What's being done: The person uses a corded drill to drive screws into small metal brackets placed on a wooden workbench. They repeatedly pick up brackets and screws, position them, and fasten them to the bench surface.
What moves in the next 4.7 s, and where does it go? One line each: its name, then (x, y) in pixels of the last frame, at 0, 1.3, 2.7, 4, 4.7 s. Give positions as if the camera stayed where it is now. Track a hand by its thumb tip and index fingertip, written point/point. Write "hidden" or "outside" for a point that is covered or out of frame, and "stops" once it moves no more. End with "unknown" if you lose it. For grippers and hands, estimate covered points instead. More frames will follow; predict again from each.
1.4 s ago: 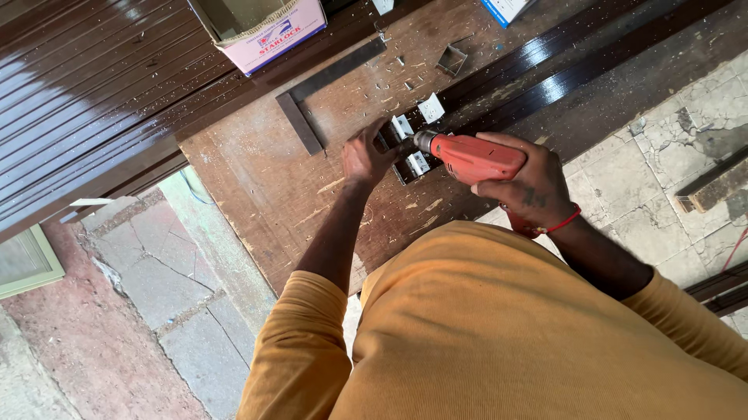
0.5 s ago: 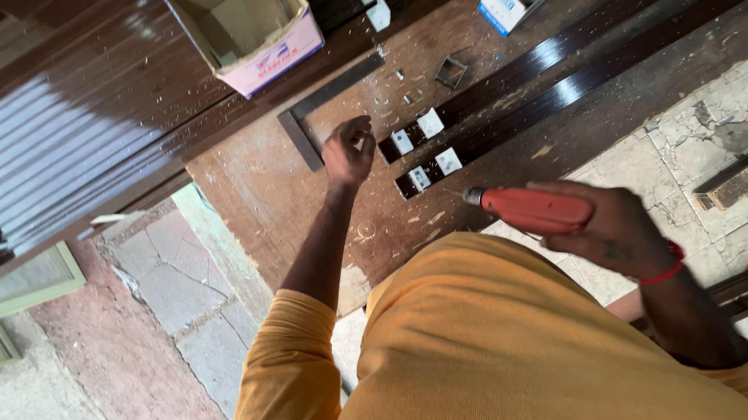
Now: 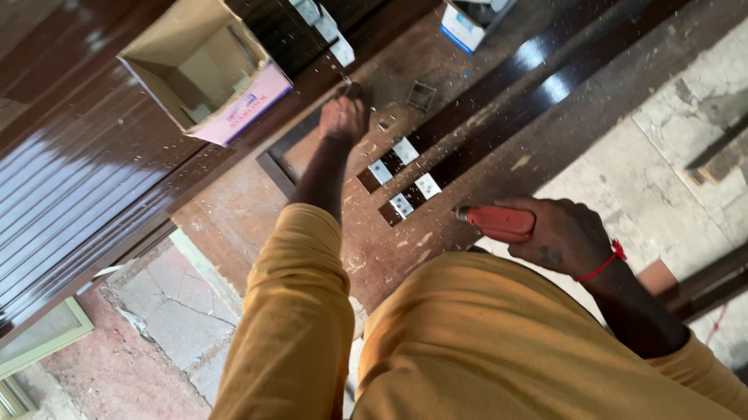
red corded drill: (500, 222) (485, 249) (452, 190) (422, 182) (416, 178)
brown aluminium profile with brackets: (514, 68) (514, 68) (494, 83) (487, 85) (484, 82)
small metal screw: (348, 82) (364, 220) hidden hidden hidden
left hand: (366, 97)/(355, 97) (345, 219)/(358, 217) (398, 180)/(376, 156) (402, 182)/(383, 156) (403, 183)/(385, 157)
right hand: (509, 251)/(502, 202) (498, 283)/(485, 224) (470, 216)/(446, 167) (460, 201)/(397, 167) (456, 193)/(394, 163)

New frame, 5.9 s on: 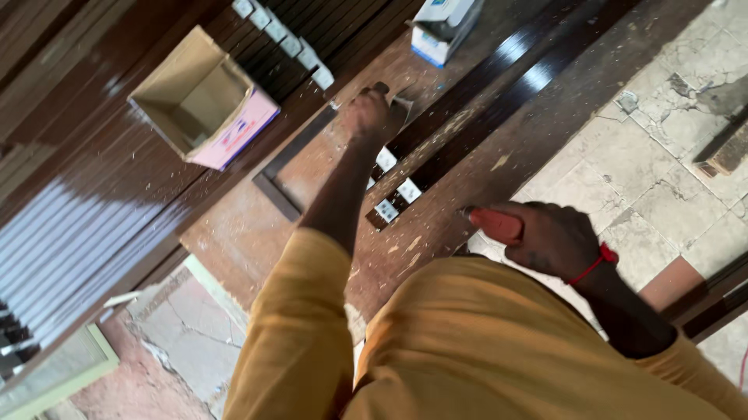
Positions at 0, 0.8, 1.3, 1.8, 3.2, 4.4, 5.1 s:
red corded drill: (497, 224) (500, 219) (499, 219) (502, 219) (492, 217) (475, 218) (487, 216)
square metal tube offcut: (399, 110) (354, 188) (353, 187) (355, 188) (328, 149) (322, 146) (322, 146)
brown aluminium profile with brackets: (491, 68) (491, 68) (491, 68) (491, 68) (491, 68) hidden (437, 124)
brown aluminium profile with brackets: (517, 94) (517, 94) (517, 94) (517, 94) (517, 94) hidden (453, 139)
left hand: (402, 109)/(374, 96) (364, 191)/(349, 161) (364, 195)/(349, 163) (369, 192)/(352, 171) (340, 158)/(302, 135) unknown
right hand: (512, 251)/(491, 208) (512, 244)/(496, 199) (511, 241)/(496, 204) (512, 241)/(500, 201) (509, 240)/(489, 203) (486, 243)/(478, 218) (503, 236)/(480, 206)

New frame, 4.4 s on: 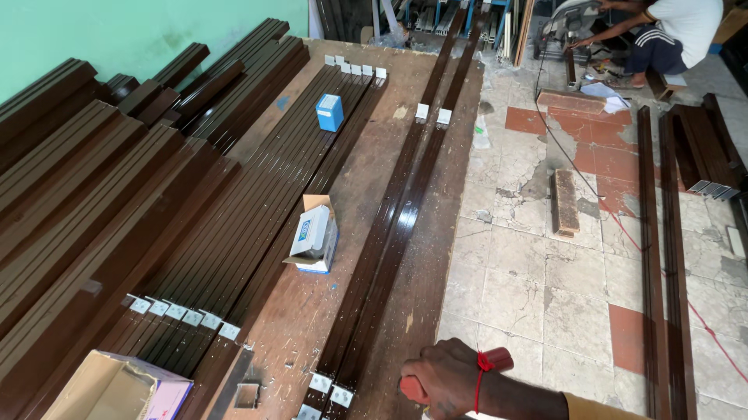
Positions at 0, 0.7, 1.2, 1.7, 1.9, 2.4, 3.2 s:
red corded drill: (415, 387) (418, 382) (419, 395) (426, 387) (421, 380) (420, 352) (404, 310)
brown aluminium profile with brackets: hidden (352, 308) (350, 323) (374, 302) stops
brown aluminium profile with brackets: hidden (370, 316) (369, 331) (393, 309) stops
right hand: (436, 407)/(417, 384) (444, 393)/(412, 374) (446, 401)/(409, 380) (453, 393)/(419, 361) (449, 385)/(417, 359) (450, 355)/(413, 349) (408, 303)/(398, 282)

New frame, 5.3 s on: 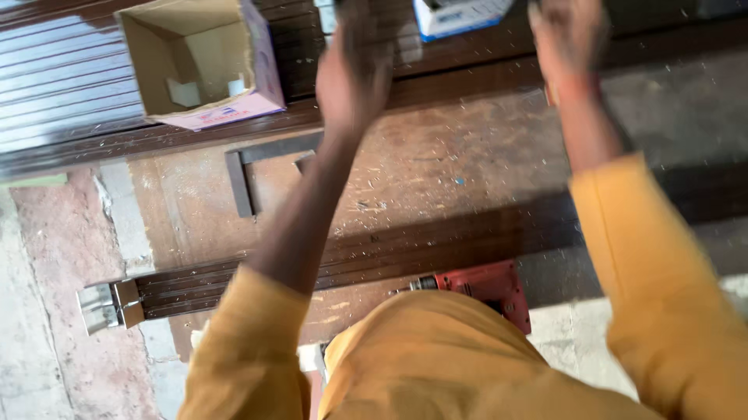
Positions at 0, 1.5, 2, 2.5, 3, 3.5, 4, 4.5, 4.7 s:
square metal tube offcut: (306, 163) (306, 163) (306, 163) (306, 163) (306, 163) outside outside outside outside
brown aluminium profile with brackets: (456, 230) (418, 228) (448, 226) (437, 222) (443, 214) (441, 220) (452, 223) (566, 200) (570, 198)
brown aluminium profile with brackets: (458, 252) (423, 253) (448, 250) (440, 245) (447, 237) (441, 244) (455, 245) (580, 230) (581, 229)
open pink cardboard box: (201, 64) (201, 64) (201, 64) (201, 64) (211, 56) outside outside outside outside
white and blue screw box: (462, 16) (462, 16) (462, 16) (462, 16) (462, 16) (462, 16) (462, 16) (462, 16) outside
left hand: (383, 53)/(355, 24) (370, 283)/(351, 216) (359, 276)/(345, 219) (363, 276)/(349, 219) (261, 114)/(253, 94) (155, 36)/(152, 25) outside (421, 120)/(424, 49) (467, 36)/outside

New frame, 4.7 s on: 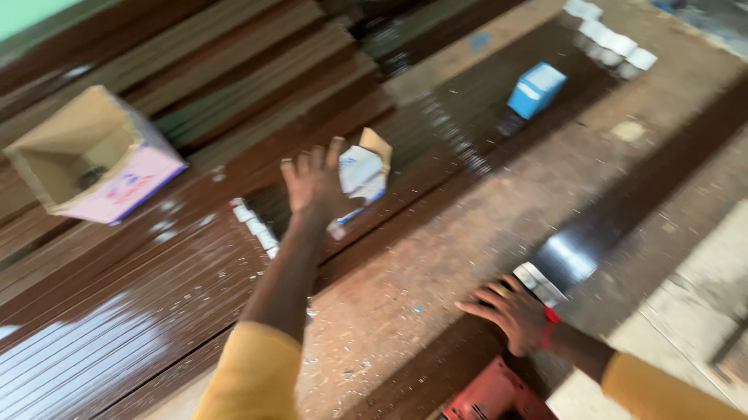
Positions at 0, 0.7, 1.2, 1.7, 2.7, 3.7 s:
brown aluminium profile with brackets: (514, 278) (518, 283) (522, 281) (357, 323) (306, 335) (354, 297)
brown aluminium profile with brackets: (540, 299) (541, 306) (540, 303) (373, 344) (315, 354) (367, 315)
white and blue screw box: (356, 178) (320, 159) (318, 181) stops
dark metal try square: (259, 350) (259, 350) (259, 350) (259, 350) outside (456, 179)
left hand: (367, 210)/(336, 143) (325, 201)/(314, 149) (377, 395)/(358, 343) outside outside (364, 348)/(324, 298)
right hand: (516, 339)/(460, 302) (515, 348)/(459, 311) (512, 350)/(459, 311) (454, 303)/(413, 271) (368, 320)/(327, 301) (452, 189)/(447, 200)

